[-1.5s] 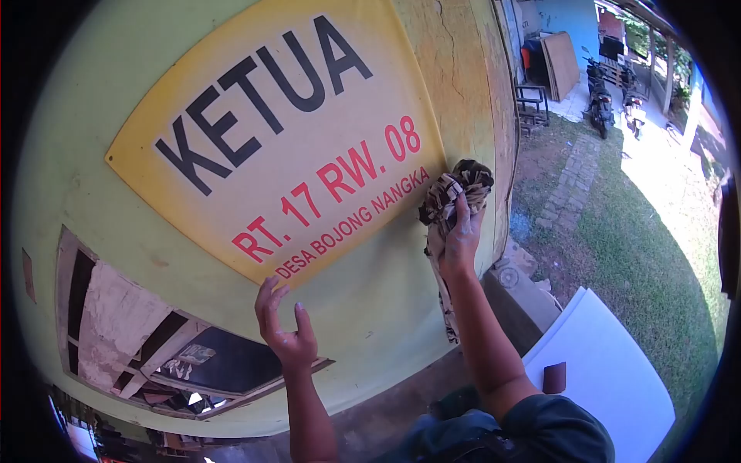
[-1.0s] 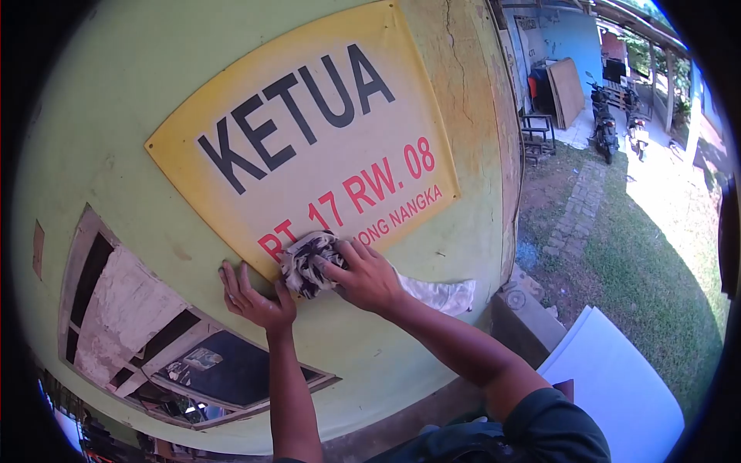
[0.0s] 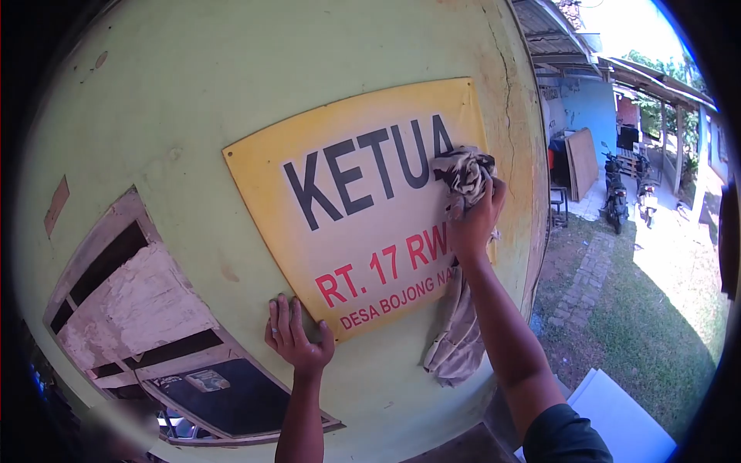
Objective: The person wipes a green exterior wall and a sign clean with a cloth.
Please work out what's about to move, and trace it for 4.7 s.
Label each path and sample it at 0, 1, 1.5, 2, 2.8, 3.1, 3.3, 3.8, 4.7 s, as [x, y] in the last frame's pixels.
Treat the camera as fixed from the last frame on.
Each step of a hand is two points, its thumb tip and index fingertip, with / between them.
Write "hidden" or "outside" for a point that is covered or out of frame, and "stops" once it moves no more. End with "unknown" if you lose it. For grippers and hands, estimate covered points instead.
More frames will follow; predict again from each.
black and white patterned cloth: [465, 179] [373, 326] [405, 167] [351, 249] [430, 326] [438, 334] [428, 344] [420, 345] [400, 394]
left hand: [320, 321]/[292, 301] [315, 321]/[295, 301] [317, 324]/[298, 303] [319, 327]/[297, 305] [336, 356]/[316, 339] [356, 378]/[341, 366] [358, 380]/[341, 368] [359, 383]/[341, 374] [368, 415]/[358, 403]
right hand: [453, 204]/[475, 173] [375, 342]/[378, 318] [397, 119]/[418, 93] [359, 267]/[357, 231] [423, 334]/[441, 319] [429, 343]/[450, 328] [414, 351]/[439, 339] [408, 357]/[436, 337] [401, 397]/[406, 389]

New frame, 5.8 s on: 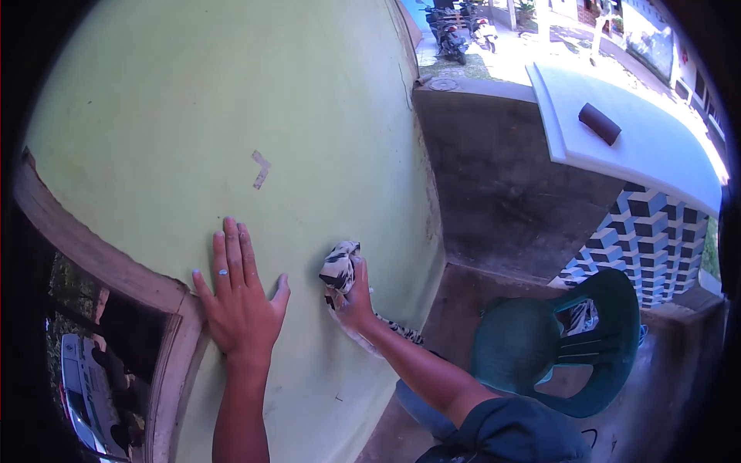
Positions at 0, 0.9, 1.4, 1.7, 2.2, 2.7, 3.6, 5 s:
black and white patterned cloth: [342, 271] [350, 339] [316, 383] [361, 409] [509, 387] [519, 384] outside hidden
green plastic chair: [550, 344] [550, 344] [550, 344] [550, 344] [550, 344] [560, 344] [492, 442] outside
left hand: [283, 278]/[242, 225] [343, 383]/[349, 358] [317, 398]/[315, 388] [356, 412]/[356, 402] [502, 401]/[494, 393] [553, 403]/[550, 407] outside outside
right hand: [334, 280]/[341, 259] [358, 348]/[339, 338] [320, 409]/[322, 383] [405, 426]/[402, 410] [561, 345]/[554, 329] [607, 279]/[601, 270] [542, 458]/[530, 430] outside

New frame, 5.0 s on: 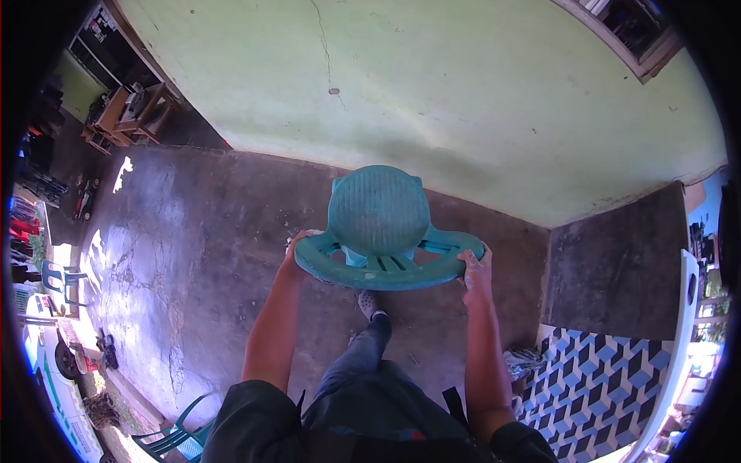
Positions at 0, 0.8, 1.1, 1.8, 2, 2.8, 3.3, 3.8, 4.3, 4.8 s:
black and white patterned cloth: hidden [253, 230] [212, 205] [167, 110] [180, 63] outside outside hidden outside outside
left hand: [306, 230]/[321, 229] [256, 236]/[254, 215] [200, 235]/[202, 201] [171, 128]/[164, 100] [183, 78]/[184, 54] outside outside outside unknown
right hand: [462, 251]/[476, 243] [365, 244]/[406, 219] [226, 191]/[241, 191] [161, 113]/[174, 98] [168, 73]/[193, 44] outside outside unknown

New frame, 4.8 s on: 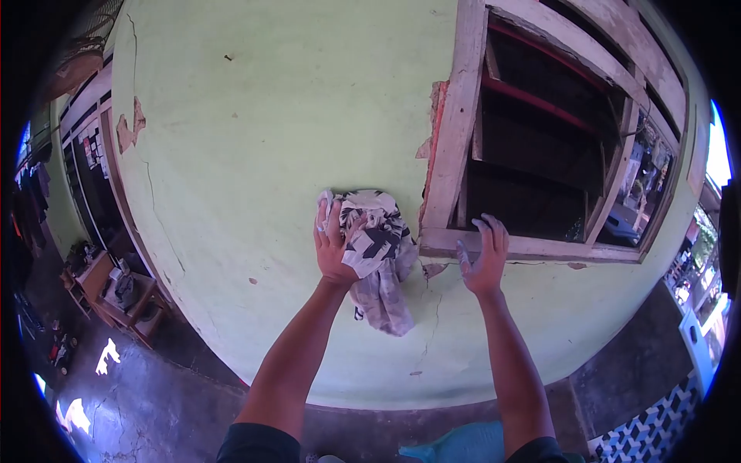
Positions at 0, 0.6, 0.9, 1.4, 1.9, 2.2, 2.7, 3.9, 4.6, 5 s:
black and white patterned cloth: [375, 237] [385, 261] [425, 266] [496, 212] [434, 207] [381, 163] [391, 159] [469, 58] [477, 27] [440, 53]
left hand: [382, 238]/[366, 209] [388, 268]/[385, 243] [432, 285]/[434, 242] [428, 235]/[436, 218] [426, 256]/[414, 223] [420, 251]/[397, 219] [418, 237]/[410, 212] [478, 54]/[477, 25] [471, 17]/outside [422, 28]/[399, 20]
right hand: [462, 242]/[478, 220] [452, 258]/[466, 242] [417, 274]/[443, 231] [495, 209]/[524, 193] [428, 226]/[443, 174] [377, 162]/[350, 117] [406, 162]/[415, 112] [612, 73]/[627, 53] [606, 77]/[612, 52] [605, 79]/[606, 54]

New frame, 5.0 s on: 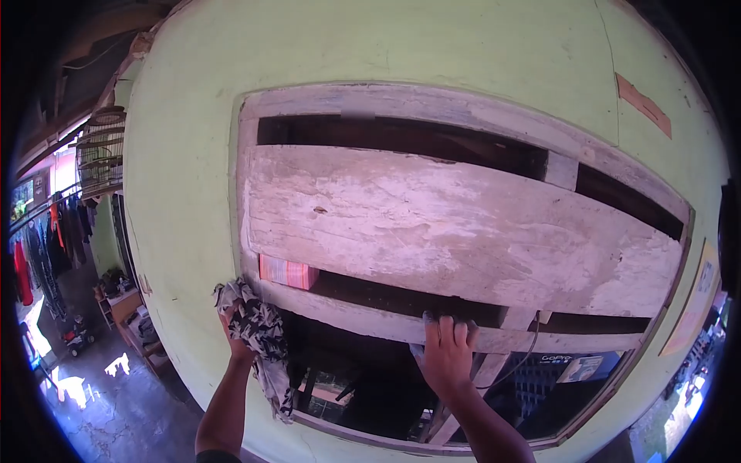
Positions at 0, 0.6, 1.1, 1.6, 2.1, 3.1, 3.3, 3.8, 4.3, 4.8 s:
black and white patterned cloth: [257, 326] [238, 160] [451, 91] [489, 109] [547, 112] [589, 113] [575, 90] [514, 62] [533, 64] [593, 33]
left hand: [240, 315]/[235, 302] [242, 165]/[235, 143] [432, 61]/[442, 15] [478, 70]/[490, 21] [535, 92]/[534, 28] [539, 109]/[551, 73] [539, 121]/[551, 62] [516, 49]/[506, 22] [503, 48]/[500, 28] [535, 32]/outside
right hand: [418, 345]/[429, 315] [416, 349]/[429, 319] [424, 348]/[432, 324] [509, 276]/[514, 230] [529, 84]/[536, 54] [576, 130]/[579, 128] [568, 99]/[567, 98] [525, 72]/[516, 61] [535, 77]/[526, 42] [614, 30]/[620, 16]

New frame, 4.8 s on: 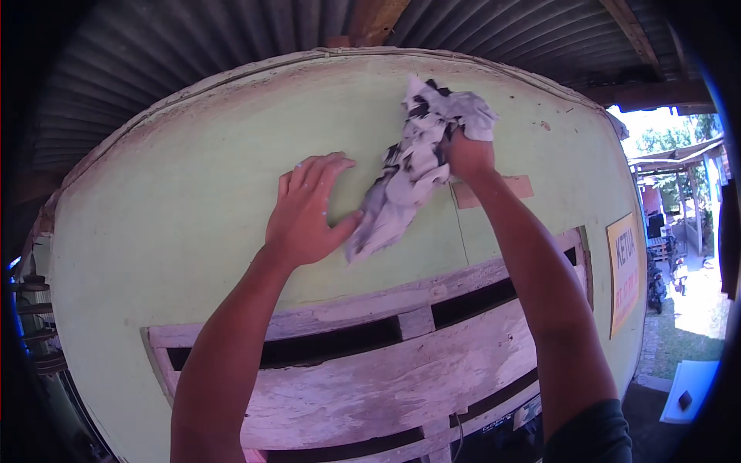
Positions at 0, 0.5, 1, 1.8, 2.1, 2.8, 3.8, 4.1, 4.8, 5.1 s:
black and white patterned cloth: [423, 145] [377, 117] [410, 99] [372, 116] [509, 131] [420, 116] [548, 205] [560, 173] [498, 204] [365, 266]
left hand: [351, 213]/[350, 164] [355, 221]/[347, 181] [351, 213]/[345, 177] [349, 214]/[342, 182] [350, 212]/[343, 186] [343, 214]/[335, 188] [355, 211]/[354, 191] [355, 216]/[351, 194] [370, 240]/[359, 200] [374, 232]/[336, 168]
right hand: [444, 127]/[450, 103] [355, 98]/[373, 77] [421, 89]/[429, 72] [367, 101]/[374, 97] [490, 96]/[497, 103] [356, 114]/[377, 111] [558, 166]/[564, 161] [558, 130]/[565, 122] [456, 186]/[451, 162] [337, 207]/[347, 164]

